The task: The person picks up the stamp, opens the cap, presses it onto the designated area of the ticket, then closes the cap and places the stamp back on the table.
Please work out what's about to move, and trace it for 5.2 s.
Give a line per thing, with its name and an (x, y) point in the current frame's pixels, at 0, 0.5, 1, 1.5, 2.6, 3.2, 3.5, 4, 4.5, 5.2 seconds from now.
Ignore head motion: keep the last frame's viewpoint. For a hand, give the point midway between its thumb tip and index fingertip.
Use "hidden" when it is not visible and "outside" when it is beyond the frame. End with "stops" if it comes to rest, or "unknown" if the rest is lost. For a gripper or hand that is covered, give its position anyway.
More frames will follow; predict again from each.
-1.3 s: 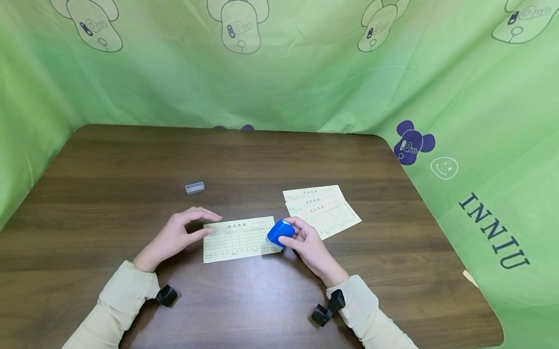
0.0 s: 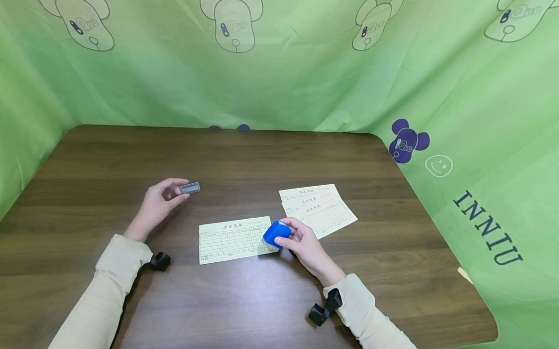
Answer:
blue stamp: (276, 234) (276, 234) (277, 234) (277, 234) (277, 233) (278, 233) (277, 232) (279, 228) (277, 222) (267, 212)
clear plastic stamp cap: (190, 187) (190, 187) (190, 187) (191, 188) (189, 186) (188, 189) (189, 189) (191, 191) (204, 195) (221, 206)
left hand: (202, 189) (200, 188) (201, 189) (203, 190) (199, 188) (200, 187) (200, 187) (203, 189) (216, 195) (235, 205)
right hand: (289, 232) (289, 232) (289, 233) (289, 233) (290, 232) (290, 231) (290, 229) (292, 225) (292, 220) (282, 211)

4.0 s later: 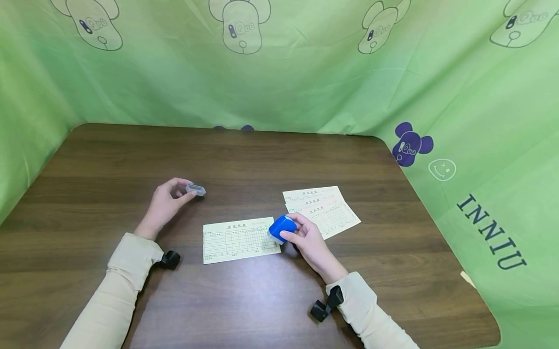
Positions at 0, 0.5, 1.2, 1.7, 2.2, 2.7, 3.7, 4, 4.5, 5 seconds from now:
blue stamp: (282, 229) (281, 222) (271, 213) (265, 210) (264, 212) (263, 214) (260, 217) stops
clear plastic stamp cap: (196, 190) (208, 195) (226, 206) (234, 213) (242, 220) (248, 224) (250, 226) stops
left hand: (208, 189) (220, 194) (239, 205) (248, 213) (255, 220) (260, 224) (263, 227) stops
right hand: (296, 226) (295, 221) (285, 211) (280, 209) (279, 210) (278, 212) (274, 215) stops

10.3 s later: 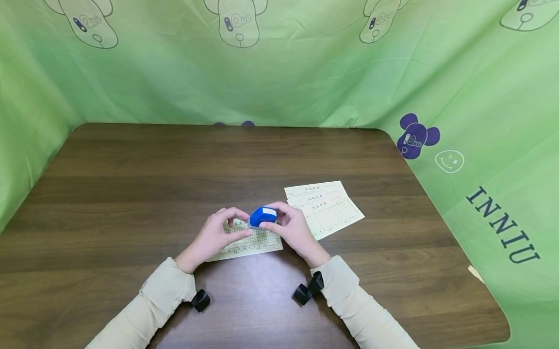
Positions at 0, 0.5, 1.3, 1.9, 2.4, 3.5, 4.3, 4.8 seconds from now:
blue stamp: (263, 217) (280, 203) (320, 185) (347, 181) (357, 183) (359, 190) stops
clear plastic stamp cap: (255, 226) (272, 212) (312, 191) (338, 186) (349, 188) (352, 196) stops
right hand: (276, 218) (294, 204) (335, 183) (361, 178) (372, 178) (375, 186) stops

